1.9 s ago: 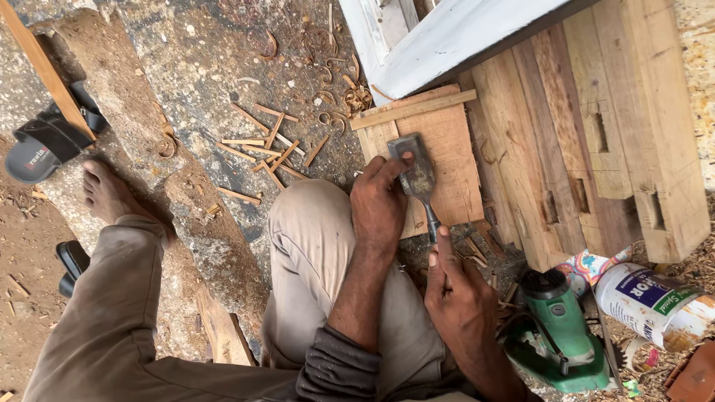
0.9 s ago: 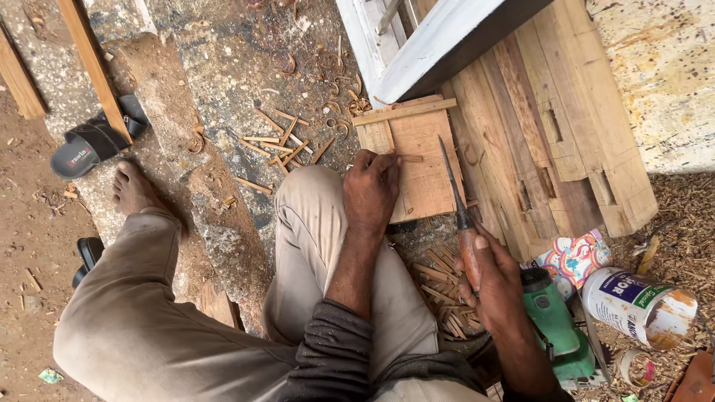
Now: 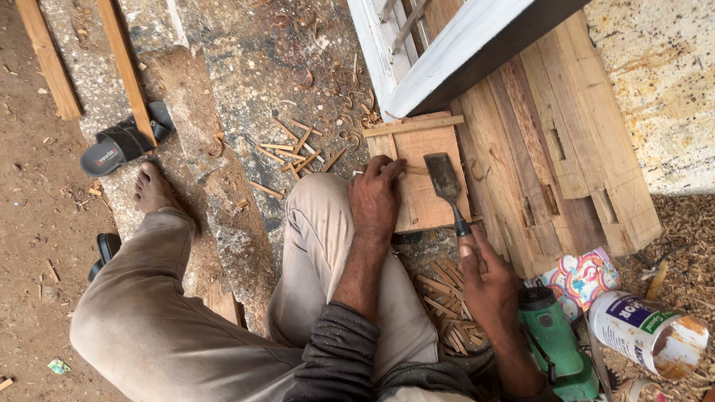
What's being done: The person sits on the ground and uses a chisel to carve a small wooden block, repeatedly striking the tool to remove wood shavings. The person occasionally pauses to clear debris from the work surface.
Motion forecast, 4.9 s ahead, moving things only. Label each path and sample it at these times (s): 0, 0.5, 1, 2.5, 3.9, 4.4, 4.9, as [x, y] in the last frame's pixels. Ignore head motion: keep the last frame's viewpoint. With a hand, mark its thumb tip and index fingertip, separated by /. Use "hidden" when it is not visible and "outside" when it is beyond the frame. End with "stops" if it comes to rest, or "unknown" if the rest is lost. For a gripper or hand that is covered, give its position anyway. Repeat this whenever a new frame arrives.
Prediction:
wide chisel with wooden handle: [458, 216] [455, 211] [449, 210] [456, 228] [434, 215] [426, 190] [431, 203]
small wooden peg: [392, 146] [388, 147] [394, 146] [402, 147] [402, 140] [401, 137] [400, 134]
left hand: [400, 175]/[403, 163] [402, 172]/[402, 162] [403, 172]/[405, 166] [401, 172]/[404, 158] [402, 170]/[412, 160] [395, 170]/[391, 143] [395, 170]/[408, 150]
right hand: [464, 249]/[476, 229] [462, 245]/[472, 225] [456, 246]/[467, 222] [467, 265]/[477, 239] [439, 252]/[448, 222] [437, 236]/[445, 208] [437, 239]/[445, 213]

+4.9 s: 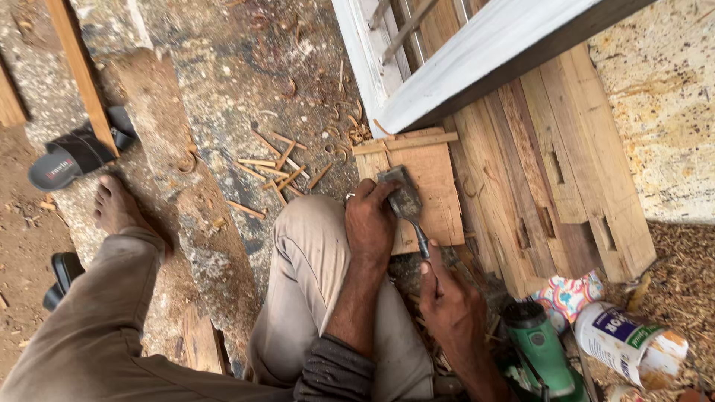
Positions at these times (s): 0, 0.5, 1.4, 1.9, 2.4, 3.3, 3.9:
wide chisel with wooden handle: [419, 231] [416, 221] [435, 225] [461, 221] [466, 210] [463, 250] [450, 257]
left hand: [381, 195]/[395, 176] [384, 194]/[395, 172] [394, 194]/[381, 164] [401, 199]/[391, 186] [400, 199]/[392, 187] [397, 202]/[398, 184] [392, 201]/[400, 184]
right hand: [425, 270]/[434, 242] [419, 258]/[430, 230] [450, 255]/[437, 245] [441, 254]/[474, 239] [455, 243]/[483, 225] [462, 295]/[483, 268] [463, 291]/[469, 265]

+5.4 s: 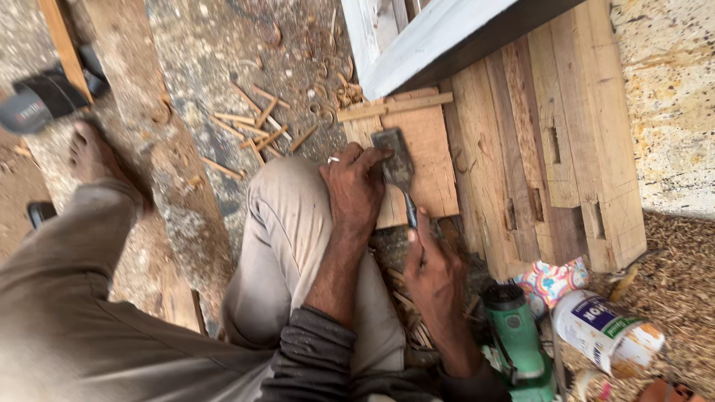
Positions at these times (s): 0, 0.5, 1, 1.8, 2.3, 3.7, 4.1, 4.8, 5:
wide chisel with wooden handle: [409, 201] [416, 217] [412, 201] [405, 188] [442, 206] [425, 229] [418, 227] [399, 192] [392, 187]
left hand: [377, 169]/[385, 161] [378, 168]/[388, 159] [381, 172]/[395, 156] [376, 163]/[384, 145] [385, 167]/[380, 157] [374, 175]/[379, 147] [371, 171]/[382, 149] [372, 168]/[384, 154] [370, 171]/[381, 157]
right hand: [418, 246]/[427, 216] [420, 252]/[432, 223] [415, 237]/[427, 210] [409, 221]/[420, 194] [450, 240]/[438, 224] [438, 267]/[446, 239] [428, 267]/[438, 236] [407, 229]/[419, 200] [395, 224]/[409, 195]

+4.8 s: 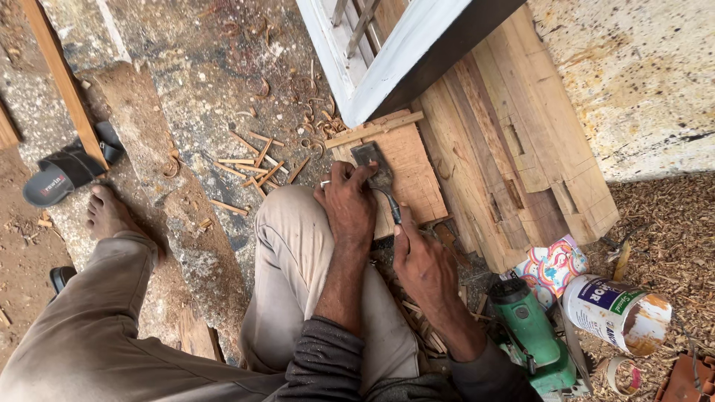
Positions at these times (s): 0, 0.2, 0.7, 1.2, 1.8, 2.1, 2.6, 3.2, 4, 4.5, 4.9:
wide chisel with wooden handle: [391, 201] [384, 197] [435, 226] [430, 235] [428, 229] [426, 227] [410, 208] [414, 211] [401, 194] [424, 209] [447, 223]
left hand: [364, 182]/[373, 169] [362, 185]/[371, 172] [376, 182]/[378, 173] [375, 184]/[380, 170] [381, 181]/[383, 168] [384, 176]/[384, 169] [379, 181]/[385, 168] [383, 175]/[387, 165] [376, 175]/[383, 163] [388, 181]/[378, 159] [389, 180]/[379, 181]
right hand: [402, 234]/[410, 206] [391, 230]/[400, 203] [448, 257]/[444, 238] [443, 267]/[449, 242] [441, 265]/[446, 235] [440, 261]/[445, 228] [420, 242]/[427, 212] [420, 246]/[429, 216] [405, 223]/[417, 197] [432, 237]/[443, 212] [458, 258]/[467, 237]

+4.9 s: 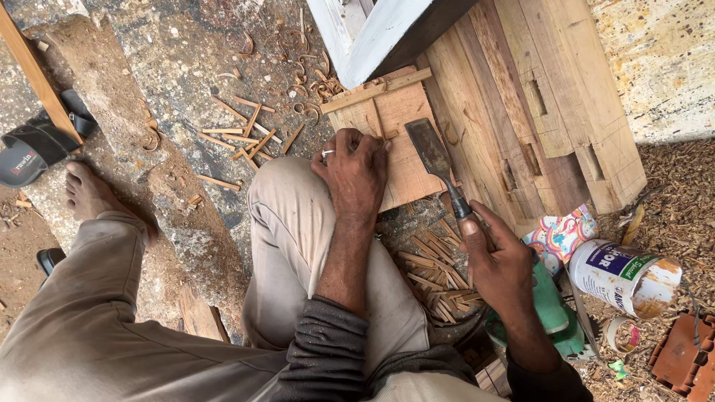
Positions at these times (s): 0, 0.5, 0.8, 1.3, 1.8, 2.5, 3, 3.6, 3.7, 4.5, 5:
wide chisel with wooden handle: [452, 191] [418, 179] [414, 167] [407, 161] [447, 192] [431, 196] [415, 181] [402, 156] [402, 163] [360, 310] [439, 317]
small wooden peg: [378, 118] [375, 111] [376, 113] [379, 116] [382, 119] [376, 111] [376, 106] [377, 101] [364, 105] [263, 137] hidden
left hand: [388, 146]/[377, 148] [379, 149]/[381, 124] [381, 149]/[385, 119] [386, 145]/[378, 117] [393, 145]/[382, 145] [380, 152]/[384, 125] [379, 149]/[388, 128] [376, 152]/[389, 121] [375, 152]/[391, 123] [254, 159]/[250, 148] [367, 193]/[367, 187]
right hand: [466, 228]/[473, 206] [428, 213]/[434, 185] [423, 201]/[430, 170] [415, 190]/[423, 166] [459, 228]/[464, 200] [447, 233]/[450, 201] [424, 215]/[432, 187] [408, 192]/[419, 165] [408, 189]/[418, 163] [377, 352]/[384, 332] [429, 363]/[431, 346]

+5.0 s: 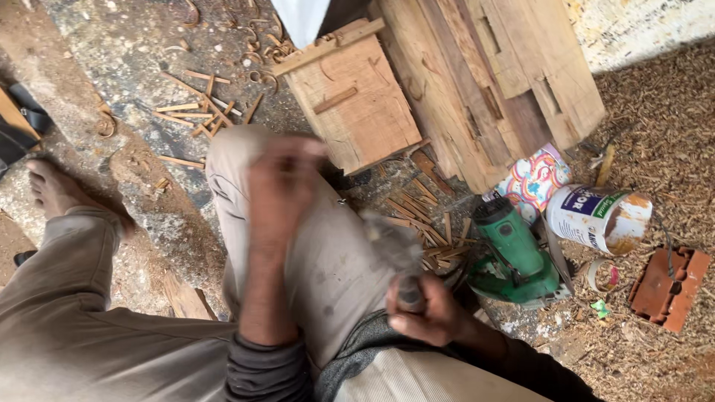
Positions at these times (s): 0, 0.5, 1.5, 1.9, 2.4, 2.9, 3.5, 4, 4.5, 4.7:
wide chisel with wooden handle: [404, 274] [535, 220] [506, 194] [445, 205] [448, 190] [407, 168] [390, 161] [378, 161] [366, 144] [368, 152]
small wooden peg: hidden hidden [422, 162] [318, 81] [315, 83] [312, 77] [314, 73] [316, 73] [314, 69] [309, 67]
left hand: [315, 155]/[315, 148] [385, 205]/[396, 192] [402, 174]/[411, 162] [323, 106]/[312, 100] [332, 105]/[317, 114] [333, 114]/[319, 91] [322, 115]/[321, 88] [328, 107]/[333, 99] [323, 112]/[328, 94] [314, 104]/[323, 87]
right hand: [396, 318]/[397, 301] [504, 257]/[504, 237] [471, 234]/[480, 217] [428, 249]/[428, 232] [431, 236]/[432, 219] [419, 214]/[423, 176] [413, 197]/[411, 166] [389, 196]/[396, 161] [378, 182]/[382, 149] [380, 185]/[382, 152]

